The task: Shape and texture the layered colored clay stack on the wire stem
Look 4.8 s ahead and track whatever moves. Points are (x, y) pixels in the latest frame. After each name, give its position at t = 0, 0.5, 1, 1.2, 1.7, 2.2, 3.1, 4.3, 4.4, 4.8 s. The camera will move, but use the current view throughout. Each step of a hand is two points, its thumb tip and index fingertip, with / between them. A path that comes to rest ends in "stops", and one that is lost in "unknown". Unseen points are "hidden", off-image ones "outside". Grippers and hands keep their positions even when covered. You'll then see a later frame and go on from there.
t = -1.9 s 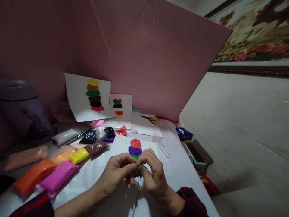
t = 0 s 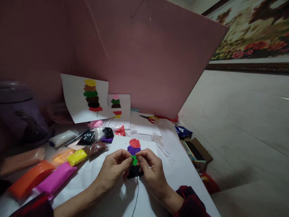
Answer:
small piece of green clay: (134, 158) (133, 158) (133, 159) (123, 143) (128, 133) (126, 141) stops
left hand: (136, 157)/(132, 161) (136, 158)/(134, 156) (137, 159)/(135, 159) (128, 145)/(125, 144) (131, 134)/(129, 133) (124, 141)/(128, 140) stops
right hand: (139, 157)/(136, 158) (137, 160)/(135, 162) (138, 160)/(134, 163) (139, 155)/(136, 155) (148, 145)/(147, 148) stops

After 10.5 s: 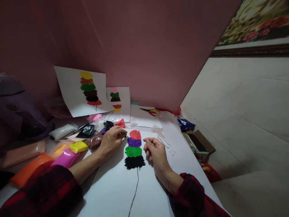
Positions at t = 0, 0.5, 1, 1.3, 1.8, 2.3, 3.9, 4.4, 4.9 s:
left hand: (123, 134)/(127, 134) (123, 132)/(126, 132) (123, 136)/(127, 138) (122, 136)/(125, 140) (122, 137)/(125, 140) (122, 138)/(123, 142) (121, 139)/(125, 142) (122, 139)/(124, 140) (123, 131)/(121, 133)

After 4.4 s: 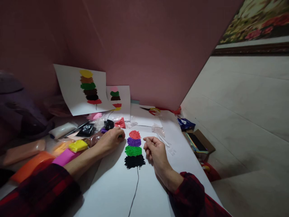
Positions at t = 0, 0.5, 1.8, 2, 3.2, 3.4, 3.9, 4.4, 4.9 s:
small piece of green clay: (121, 136) hidden (98, 116) (99, 119) (104, 119) (104, 119) (104, 119) (108, 121) (113, 124)
left hand: (122, 138)/(124, 139) (123, 129)/(121, 132) (101, 112)/(103, 115) (99, 116)/(103, 115) (106, 119)/(108, 116) (107, 119)/(107, 116) (107, 113)/(108, 119) (125, 125)/(121, 131) (115, 120)/(118, 121)
right hand: (145, 137)/(144, 140) (146, 137)/(145, 140) (151, 135)/(150, 136) (151, 135)/(150, 136) (151, 135)/(150, 136) (150, 135)/(150, 136) (150, 135)/(151, 137) (149, 136)/(148, 137) (148, 136)/(148, 137)

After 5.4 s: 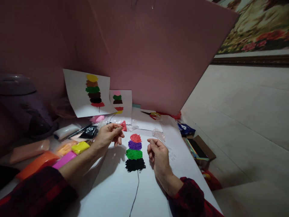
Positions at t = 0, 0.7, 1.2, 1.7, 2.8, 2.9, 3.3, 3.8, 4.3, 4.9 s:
left hand: (125, 128)/(121, 129) (122, 123)/(122, 127) (125, 126)/(124, 129) (122, 123)/(121, 131) (117, 124)/(120, 127) (116, 124)/(121, 126) (121, 127)/(120, 124) (120, 122)/(117, 129) (118, 123)/(121, 124) (121, 125)/(118, 130)

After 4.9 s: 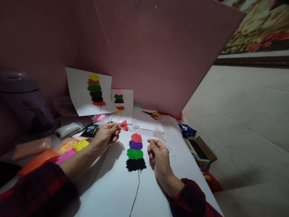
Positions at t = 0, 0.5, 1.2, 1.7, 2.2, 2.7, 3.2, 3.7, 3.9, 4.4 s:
left hand: (122, 124)/(119, 129) (120, 121)/(121, 127) (121, 128)/(122, 126) (120, 125)/(123, 122) (124, 124)/(122, 127) (122, 124)/(125, 124) (123, 125)/(123, 126) (120, 121)/(122, 125) (124, 126)/(125, 125) (126, 125)/(120, 130)

